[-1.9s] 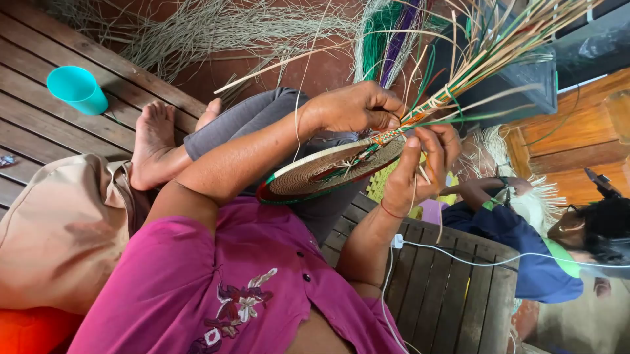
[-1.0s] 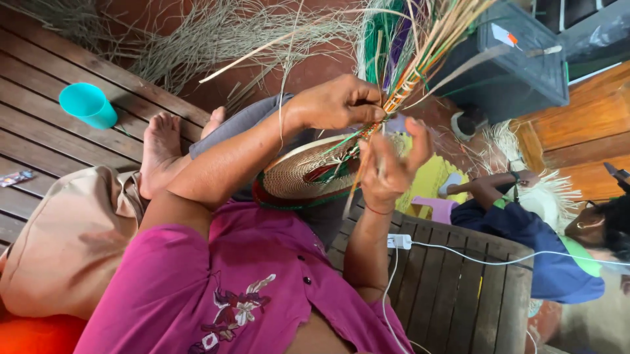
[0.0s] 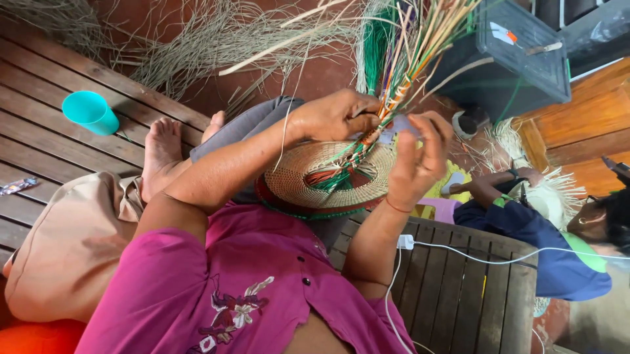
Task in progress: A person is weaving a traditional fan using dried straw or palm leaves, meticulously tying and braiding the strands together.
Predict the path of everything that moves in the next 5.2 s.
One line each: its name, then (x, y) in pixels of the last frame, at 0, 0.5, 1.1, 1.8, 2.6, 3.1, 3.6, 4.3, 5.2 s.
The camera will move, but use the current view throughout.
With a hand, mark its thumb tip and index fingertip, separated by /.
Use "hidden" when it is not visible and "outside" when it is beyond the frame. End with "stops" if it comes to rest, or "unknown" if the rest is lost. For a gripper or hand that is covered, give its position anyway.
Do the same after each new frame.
left hand: (374, 122)/(363, 131) (372, 122)/(365, 131) (380, 126)/(378, 130) (380, 118)/(378, 126) (379, 126)/(386, 132) (386, 131)/(393, 134) (385, 134)/(396, 136) (382, 131)/(377, 140) (374, 134)/(380, 139)
right hand: (406, 129)/(407, 116) (350, 139)/(355, 138) (390, 120)/(391, 118) (391, 227)/(392, 199) (398, 130)/(395, 133) (382, 136)/(404, 121) (374, 145)/(366, 144) (444, 170)/(451, 169) (371, 134)/(376, 137)

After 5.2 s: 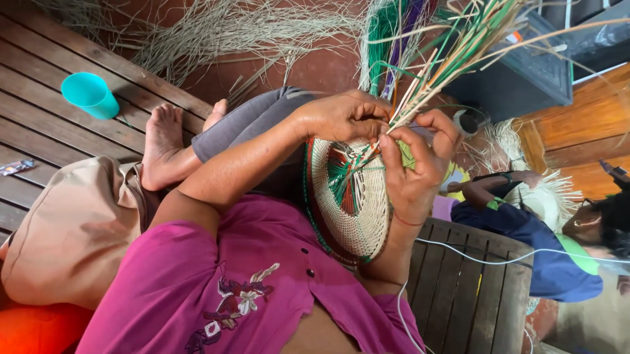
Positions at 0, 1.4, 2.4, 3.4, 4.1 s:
round woven straw fan with braided handle: (351, 174) (351, 176) (348, 172) (349, 138) (352, 159)
left hand: (384, 132)/(389, 137) (381, 127)/(361, 140) (374, 126)/(370, 136) (385, 71)/(403, 63) (382, 101)/(382, 113)
right hand: (382, 131)/(387, 135) (402, 117)/(407, 113) (373, 130)/(376, 126) (417, 144)/(462, 97) (391, 138)/(395, 132)

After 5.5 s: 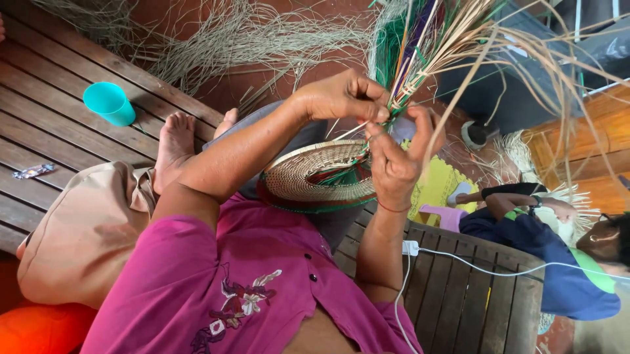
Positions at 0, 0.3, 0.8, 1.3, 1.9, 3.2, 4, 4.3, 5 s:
round woven straw fan with braided handle: (349, 165) (353, 170) (351, 169) (354, 169) (355, 170) (365, 180) (365, 181) (364, 182) (377, 178)
left hand: (384, 120)/(385, 119) (384, 126)/(377, 132) (379, 118)/(379, 124) (382, 120)/(376, 125) (377, 119)/(378, 125) (401, 139)/(398, 143) (396, 133)/(389, 142) (395, 141)/(389, 147) (415, 140)/(406, 141)
right hand: (374, 127)/(365, 121) (393, 106)/(393, 99) (388, 134)/(371, 127) (405, 134)/(403, 144) (388, 139)/(393, 135) (417, 125)/(412, 123) (400, 138)/(425, 121) (399, 143)/(404, 138) (420, 127)/(426, 126)

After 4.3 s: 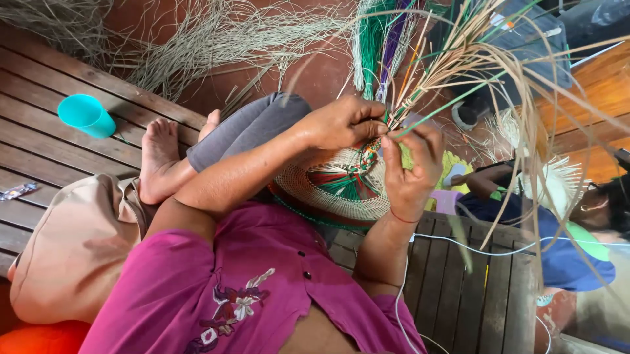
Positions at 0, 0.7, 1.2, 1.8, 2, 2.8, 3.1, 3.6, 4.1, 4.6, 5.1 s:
round woven straw fan with braided handle: (352, 175) (364, 171) (335, 150) (322, 151) (322, 158) (323, 163) (322, 162) (322, 162) (321, 161) (317, 161) (320, 156)
left hand: (380, 132)/(376, 138) (400, 129)/(391, 130) (362, 89)/(360, 90) (339, 106)/(357, 97) (333, 109)/(338, 113) (335, 113)/(340, 117) (333, 114)/(333, 120) (333, 116)/(335, 118) (330, 116)/(331, 122) (328, 115)/(325, 114) (337, 107)/(330, 94)
right hand: (384, 133)/(387, 128) (404, 115)/(409, 114) (358, 229)/(360, 198) (367, 99)/(370, 99) (360, 80)/(368, 84) (332, 128)/(325, 126) (340, 125)/(332, 120) (339, 106)/(336, 103) (332, 104)/(336, 100) (334, 122)/(340, 113) (353, 110)/(345, 107)

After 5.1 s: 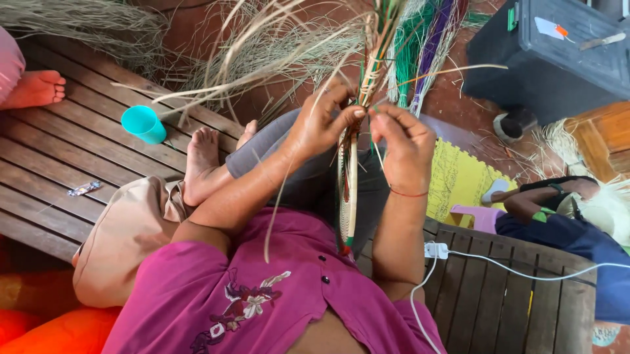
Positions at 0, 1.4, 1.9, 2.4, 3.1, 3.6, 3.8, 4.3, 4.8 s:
round woven straw fan with braided handle: (348, 162) (362, 174) (363, 172) (371, 177) (369, 173) (379, 166) (383, 173) (364, 177) (357, 180)
left hand: (366, 114)/(359, 101) (400, 124)/(393, 130) (403, 118)/(390, 130) (403, 134)/(392, 143) (394, 125)/(387, 133) (409, 112)/(420, 96) (416, 104)/(435, 93) (383, 127)/(375, 135) (372, 137)/(374, 139)
right hand: (382, 117)/(375, 113) (385, 142)/(411, 114) (387, 133)/(380, 130) (415, 113)/(412, 111) (389, 142)/(384, 140) (438, 128)/(464, 108) (464, 204)/(481, 179) (402, 149)/(407, 139) (391, 101)/(398, 96)

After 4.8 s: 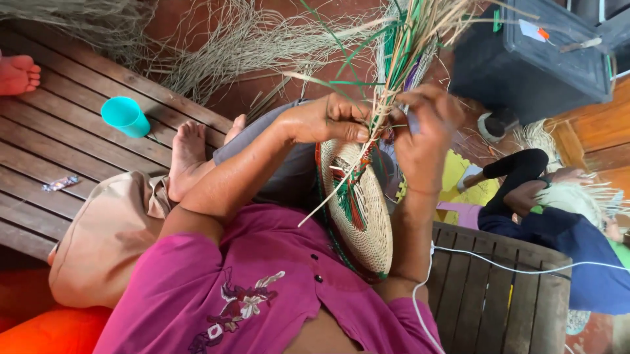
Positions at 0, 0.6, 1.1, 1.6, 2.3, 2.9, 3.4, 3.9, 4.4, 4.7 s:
round woven straw fan with braided handle: (352, 182) (349, 185) (348, 184) (347, 185) (349, 187) (350, 186) (350, 185) (349, 185) (353, 180) (357, 150)
left hand: (368, 140)/(370, 142) (374, 141)/(373, 140) (376, 138)/(374, 141) (376, 139)/(367, 147) (371, 136)/(358, 148) (364, 134)/(355, 149) (365, 137)/(347, 142) (365, 143)/(347, 150) (379, 118)/(366, 113) (381, 79)/(403, 42)
right hand: (388, 106)/(396, 100) (359, 148)/(392, 118) (364, 137)/(374, 125) (369, 152)/(362, 147) (361, 145)/(357, 140) (366, 150)/(383, 121) (369, 130)/(378, 132) (354, 147)/(368, 150) (407, 131)/(403, 123) (450, 141)/(451, 124)

